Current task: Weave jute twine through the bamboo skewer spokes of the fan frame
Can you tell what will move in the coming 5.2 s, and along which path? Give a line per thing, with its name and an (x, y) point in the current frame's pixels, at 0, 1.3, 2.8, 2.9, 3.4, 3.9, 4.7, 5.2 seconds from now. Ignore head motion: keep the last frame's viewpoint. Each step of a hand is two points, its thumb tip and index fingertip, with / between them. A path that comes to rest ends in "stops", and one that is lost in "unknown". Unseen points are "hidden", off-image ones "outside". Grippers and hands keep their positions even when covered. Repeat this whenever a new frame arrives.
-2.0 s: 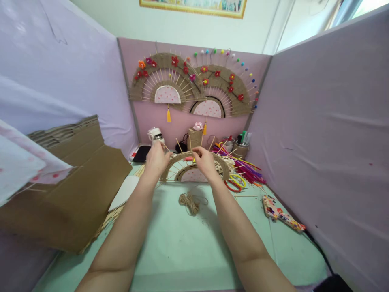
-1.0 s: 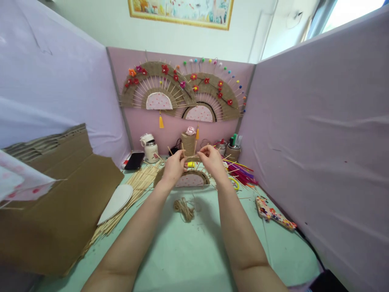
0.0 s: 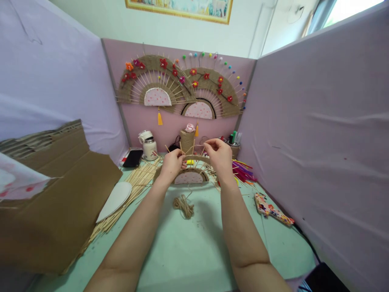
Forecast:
small bundle of jute twine: (184, 206) (186, 207) (195, 204) (195, 203) (193, 204) (199, 206) stops
left hand: (185, 156)/(187, 157) (189, 153)/(190, 144) (199, 158)/(202, 159) (200, 157)/(201, 159) (200, 156)/(201, 155) (204, 159)/(205, 145) (209, 159)/(209, 163) (209, 158)/(207, 159)
right hand: (205, 144)/(204, 144) (206, 158)/(202, 159) (221, 146)/(220, 145) (221, 148)/(220, 146) (219, 165)/(220, 168) (219, 168)/(215, 164) (222, 167)/(221, 164) (228, 165)/(229, 165)

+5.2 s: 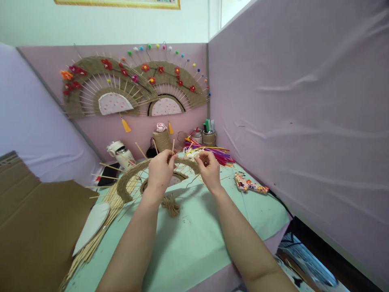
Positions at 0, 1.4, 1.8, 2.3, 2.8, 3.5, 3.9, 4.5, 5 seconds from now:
fan frame with bamboo skewer spokes: (159, 170) (160, 170) (161, 169) (164, 166) (165, 166) (165, 166) (161, 169) (171, 170) (176, 148)
small bundle of jute twine: (171, 205) (182, 203) (183, 202) (184, 202) (186, 199) (187, 198) (186, 200) (185, 204) (185, 204)
left hand: (176, 156)/(176, 157) (175, 154)/(176, 158) (174, 154)/(174, 156) (166, 152)/(167, 154) (166, 152)/(166, 154) (165, 151)/(165, 153) (163, 151)/(163, 153) (169, 155)/(170, 156) (183, 169)/(182, 163)
right hand: (197, 158)/(199, 157) (201, 170)/(202, 173) (205, 167)/(205, 171) (212, 164)/(214, 163) (224, 162)/(227, 160) (220, 164)/(222, 164) (204, 174)/(203, 170) (204, 176)/(200, 170) (221, 154)/(217, 154)

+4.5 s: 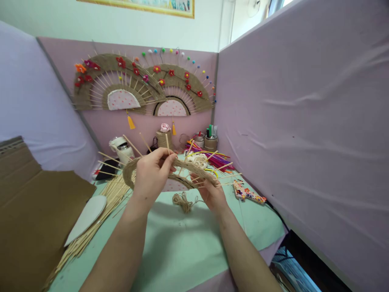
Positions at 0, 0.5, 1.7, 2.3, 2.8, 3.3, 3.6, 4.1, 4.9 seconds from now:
fan frame with bamboo skewer spokes: (173, 170) (179, 150) (140, 158) (144, 157) (143, 173) (158, 175) (170, 179) (166, 170) (117, 168)
small bundle of jute twine: (183, 202) (183, 202) (183, 202) (183, 202) (183, 202) hidden hidden hidden (175, 209)
left hand: (173, 155)/(174, 156) (185, 171)/(185, 165) (145, 178)/(147, 172) (147, 178)/(150, 175) (157, 187)/(154, 180) (158, 186)/(159, 181) (171, 190)/(173, 183) (169, 191)/(163, 184) (128, 197)/(128, 181)
right hand: (205, 180)/(201, 174) (223, 160)/(219, 159) (190, 172)/(191, 174) (183, 185)/(182, 181) (168, 207)/(167, 204) (168, 198)/(166, 195) (170, 197)/(169, 198) (170, 192)/(173, 197) (128, 181)/(133, 183)

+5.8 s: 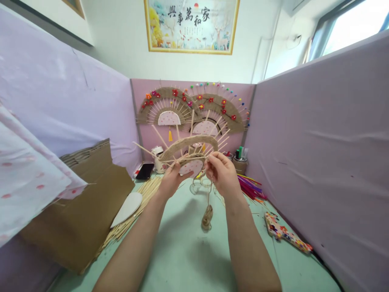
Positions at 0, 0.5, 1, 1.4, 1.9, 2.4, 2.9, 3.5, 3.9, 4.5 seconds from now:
fan frame with bamboo skewer spokes: (190, 154) (194, 161) (191, 164) (191, 168) (194, 165) (198, 168) (199, 169) (195, 170) (197, 169) (188, 166)
small bundle of jute twine: (207, 217) (198, 215) (196, 217) (185, 217) (189, 221) (201, 216) (204, 216) (201, 214) (210, 225) (208, 226)
left hand: (179, 161)/(188, 156) (193, 171)/(200, 165) (175, 161)/(184, 156) (181, 162)/(189, 159) (176, 160)/(185, 157) (184, 164)/(186, 154) (192, 169)/(192, 161) (185, 161)/(186, 160) (184, 161)/(186, 160) (172, 157)/(173, 155)
right hand: (208, 156)/(211, 162) (222, 153)/(218, 161) (216, 154)/(214, 160) (202, 163)/(197, 161) (211, 148)/(208, 147) (222, 153)/(220, 155) (217, 154)/(214, 156) (227, 161)/(226, 155) (229, 158)/(228, 147) (216, 156)/(216, 151)

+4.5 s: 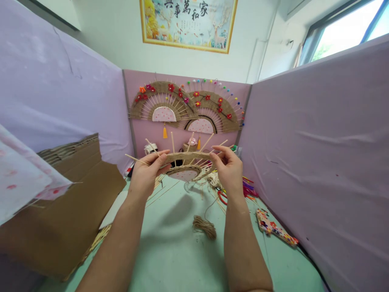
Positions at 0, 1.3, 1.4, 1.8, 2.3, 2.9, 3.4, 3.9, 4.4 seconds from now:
fan frame with bamboo skewer spokes: (184, 164) (179, 170) (180, 170) (183, 174) (171, 186) (170, 191) (172, 188) stops
left hand: (168, 154)/(169, 152) (157, 160)/(130, 152) (160, 162)/(139, 154) (168, 168)/(152, 162) (137, 190)/(131, 181) (154, 197)/(157, 189) (150, 192)/(156, 189) (152, 194)/(153, 187) (170, 172)/(170, 162)
right hand: (212, 154)/(212, 150) (191, 161)/(187, 156) (192, 159)/(187, 156) (195, 156)/(190, 156) (170, 175)/(166, 175) (156, 184)/(156, 189) (169, 177)/(169, 172) (170, 177)/(168, 175) (170, 177)/(169, 176)

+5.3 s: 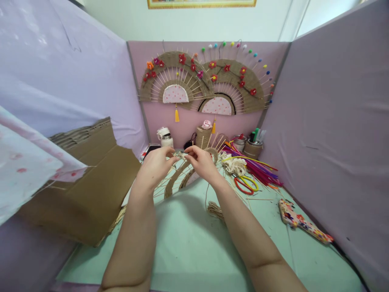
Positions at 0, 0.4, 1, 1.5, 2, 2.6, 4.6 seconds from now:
fan frame with bamboo skewer spokes: (187, 172) (186, 172) (184, 169) (186, 169) (188, 169) (189, 168) (203, 156)
small bundle of jute twine: (215, 211) (214, 210) (213, 212) (198, 209) (199, 209) (199, 209) (215, 207)
left hand: (178, 158)/(177, 154) (178, 166)/(177, 167) (174, 169)/(174, 172) (174, 167)/(174, 171) (178, 162)/(178, 157) (182, 154)/(183, 151) (161, 144)/(162, 142)
right hand: (186, 156)/(184, 153) (186, 155)/(184, 153) (180, 152)/(180, 149) (201, 147)/(198, 145) (195, 152)/(193, 150) (197, 150)/(196, 150) (209, 148)/(210, 151)

